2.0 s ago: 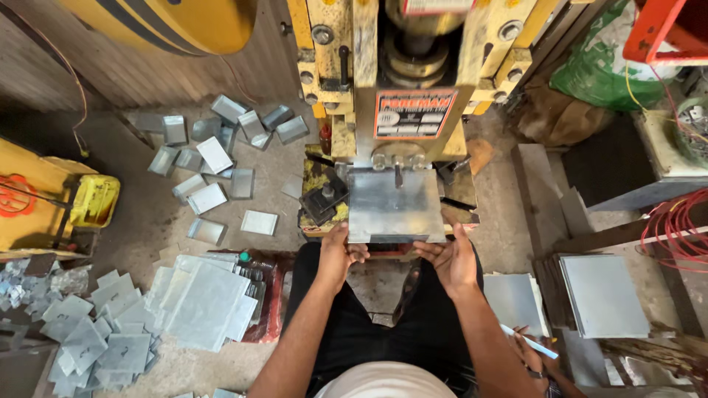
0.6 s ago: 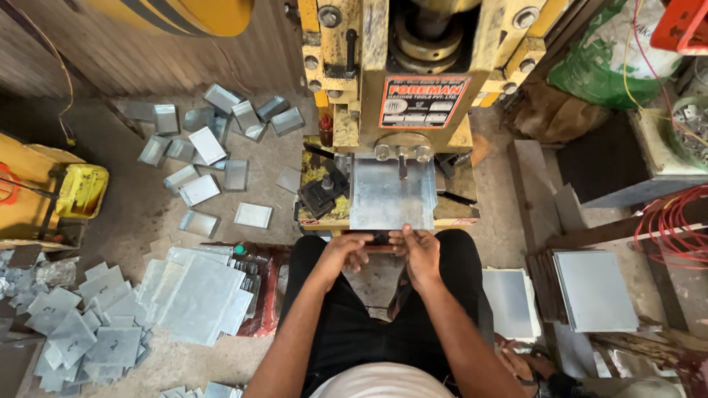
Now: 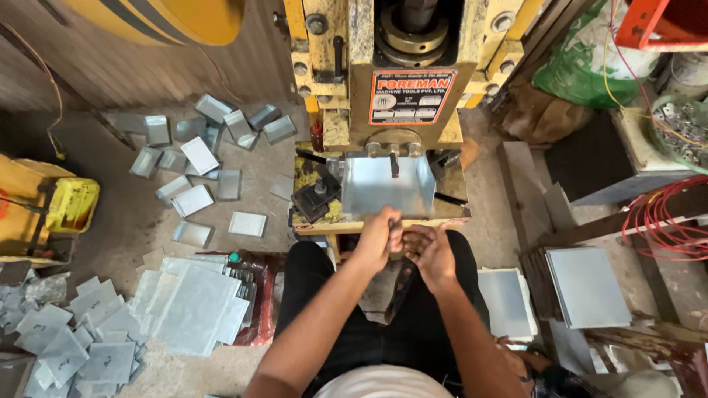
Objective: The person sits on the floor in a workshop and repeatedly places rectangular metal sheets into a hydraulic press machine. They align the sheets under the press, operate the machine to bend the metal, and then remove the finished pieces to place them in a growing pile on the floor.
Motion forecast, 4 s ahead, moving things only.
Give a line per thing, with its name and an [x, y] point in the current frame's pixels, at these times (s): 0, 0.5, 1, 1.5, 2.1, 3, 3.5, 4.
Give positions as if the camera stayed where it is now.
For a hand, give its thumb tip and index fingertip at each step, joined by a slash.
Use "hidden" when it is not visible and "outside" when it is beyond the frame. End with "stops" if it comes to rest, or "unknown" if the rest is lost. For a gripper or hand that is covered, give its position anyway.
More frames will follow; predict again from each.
galvanized metal sheet with flaps: [387, 186] [398, 211] [391, 190] [385, 193] [397, 194] [219, 163] [184, 159] [145, 156]
galvanized metal sheet with flaps: [196, 307] [196, 307] [196, 307] [196, 307] [196, 307] [196, 307] [193, 315] [293, 268]
left hand: [396, 213]/[394, 225] [329, 223]/[351, 216] [362, 216]/[346, 189] [355, 221]/[340, 200] [360, 223]/[352, 204] [242, 250]/[220, 241] [242, 316]/[225, 301] [232, 289]/[240, 275]
right hand: [445, 223]/[414, 228] [423, 226]/[444, 211] [407, 217]/[427, 195] [402, 220]/[422, 200] [427, 212]/[431, 194] [344, 301]/[328, 294] [339, 306]/[328, 300] [370, 290]/[352, 296]

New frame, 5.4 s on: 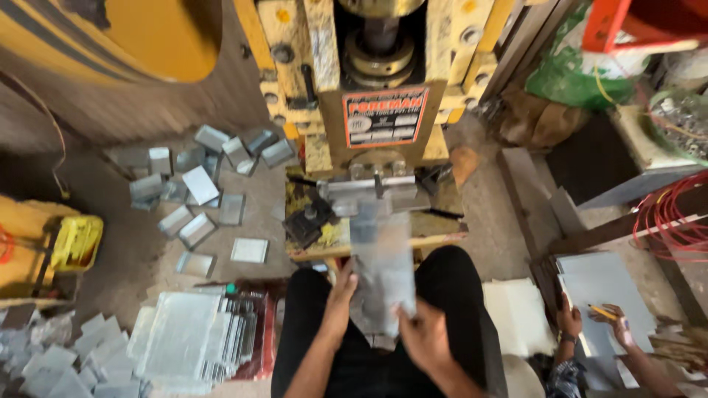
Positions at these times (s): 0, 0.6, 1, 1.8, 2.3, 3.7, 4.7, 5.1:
galvanized metal sheet with flaps: [383, 269] [345, 271] [371, 257] [396, 277] [390, 228] [390, 217] [383, 228] [390, 224]
left hand: [353, 277]/[353, 262] [341, 256]/[360, 250] [356, 260]/[370, 257] [357, 278]/[338, 262] [354, 265]/[348, 250] [324, 246]/[356, 232] [347, 257]/[350, 247] [349, 251]/[355, 242]
right hand: [396, 310]/[396, 304] [371, 320]/[380, 285] [412, 294]/[410, 282] [448, 275]/[421, 277] [433, 253]/[432, 243] [439, 219]/[435, 220] [435, 259]/[434, 241] [440, 251]/[437, 231]

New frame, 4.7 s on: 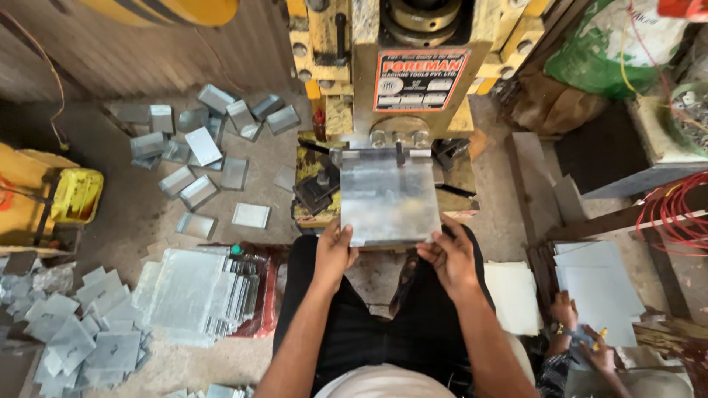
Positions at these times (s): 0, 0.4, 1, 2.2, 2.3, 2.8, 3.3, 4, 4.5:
galvanized metal sheet with flaps: [388, 199] [396, 195] [402, 182] [391, 187] [389, 186] [391, 173] [415, 220] [389, 176] [391, 179]
left hand: [350, 226]/[354, 217] [353, 220]/[359, 211] [331, 211]/[360, 211] [356, 218]/[352, 202] [357, 227]/[355, 213] [383, 203]/[392, 212] [364, 211]/[378, 219] [356, 205]/[347, 182] [361, 198]/[335, 189]
right hand: [438, 233]/[438, 215] [444, 226]/[442, 205] [475, 208]/[454, 196] [398, 219]/[383, 231] [397, 219]/[386, 229] [410, 220]/[399, 223] [481, 199]/[440, 189] [404, 203]/[430, 176] [405, 203]/[430, 180]

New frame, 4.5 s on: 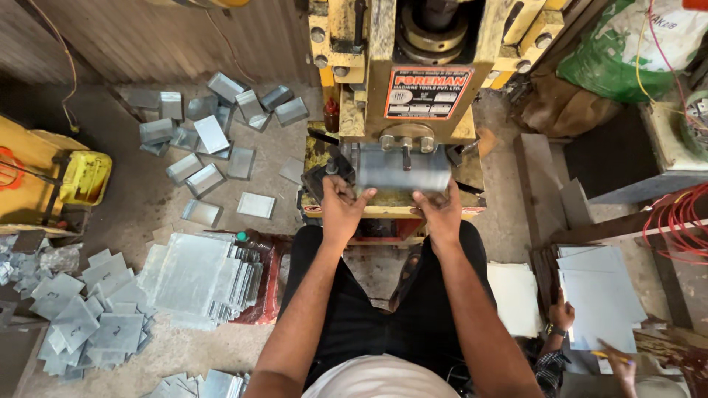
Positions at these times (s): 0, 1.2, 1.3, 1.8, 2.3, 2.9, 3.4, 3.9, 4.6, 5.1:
galvanized metal sheet with flaps: [403, 171] [249, 165] [209, 133] [248, 186] [277, 225] stops
galvanized metal sheet with flaps: [189, 275] [189, 275] [189, 275] [189, 275] [197, 284] [281, 220] [397, 208] [396, 191] [401, 177] [399, 179]
left hand: [373, 189]/[347, 179] [257, 232]/[264, 217] [243, 223]/[231, 210] [254, 261]/[233, 246] [188, 313]/[182, 325] [238, 251]/[246, 242] [361, 232]/[359, 218] [354, 216]/[358, 218] [325, 208]/[355, 213] [357, 219]/[377, 205]
right hand: [416, 196]/[441, 174] [361, 260]/[351, 246] [353, 267]/[345, 257] [360, 270]/[354, 263] [367, 263]/[360, 260] [387, 260]/[376, 247] [442, 235]/[440, 215] [444, 216]/[446, 197] [479, 194]/[447, 190] [457, 189]/[450, 188]

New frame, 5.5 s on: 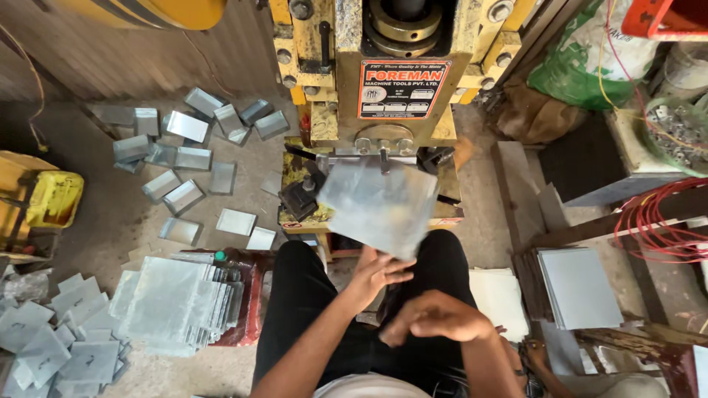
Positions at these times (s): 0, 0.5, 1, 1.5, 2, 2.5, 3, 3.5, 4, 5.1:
galvanized metal sheet with flaps: [379, 206] [378, 201] [379, 199] [381, 197] [387, 196] [381, 192] [378, 194] [384, 187] [399, 226] [385, 190]
left hand: [383, 255]/[383, 230] [339, 228]/[341, 222] [337, 226]/[343, 213] [323, 214]/[343, 223] [346, 219]/[357, 223] [346, 225]/[340, 202] [339, 250]/[351, 236] [385, 200]/[392, 223] [331, 218]/[364, 218] [354, 210]/[331, 199]
right hand: [416, 315]/[401, 319] [420, 241]/[413, 230] [442, 221]/[414, 226] [445, 220]/[410, 227] [436, 197]/[431, 196] [389, 227]/[379, 226] [382, 227]/[378, 229] [425, 232]/[403, 239] [446, 208]/[426, 196] [400, 211]/[424, 191]

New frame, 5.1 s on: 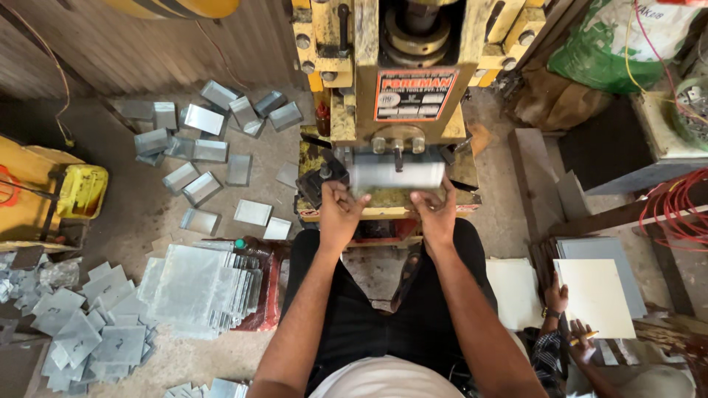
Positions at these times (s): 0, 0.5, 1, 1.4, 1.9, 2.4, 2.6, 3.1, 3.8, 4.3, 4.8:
galvanized metal sheet with flaps: [398, 175] [398, 189] [341, 237] [206, 119] [210, 109] [213, 99] stops
galvanized metal sheet with flaps: [191, 287] [191, 287] [191, 287] [191, 287] [191, 287] [191, 297] [191, 298] [193, 301] [195, 242] [379, 213] [406, 188]
left hand: [368, 195]/[344, 184] [365, 220]/[347, 197] [318, 251]/[320, 248] [249, 229]/[206, 209] [264, 299]/[245, 276] [207, 320]/[191, 333] [197, 324]/[193, 333] [195, 332]/[191, 338] [190, 276]/[177, 270] [340, 232]/[338, 222] [363, 220]/[369, 216]
right hand: [414, 196]/[439, 176] [432, 207]/[442, 193] [382, 262]/[382, 231] [367, 277]/[361, 261] [366, 281]/[362, 255] [364, 278]/[357, 265] [365, 281]/[358, 268] [362, 283]/[354, 272] [378, 275]/[371, 266] [417, 245]/[412, 233] [444, 216]/[455, 194]

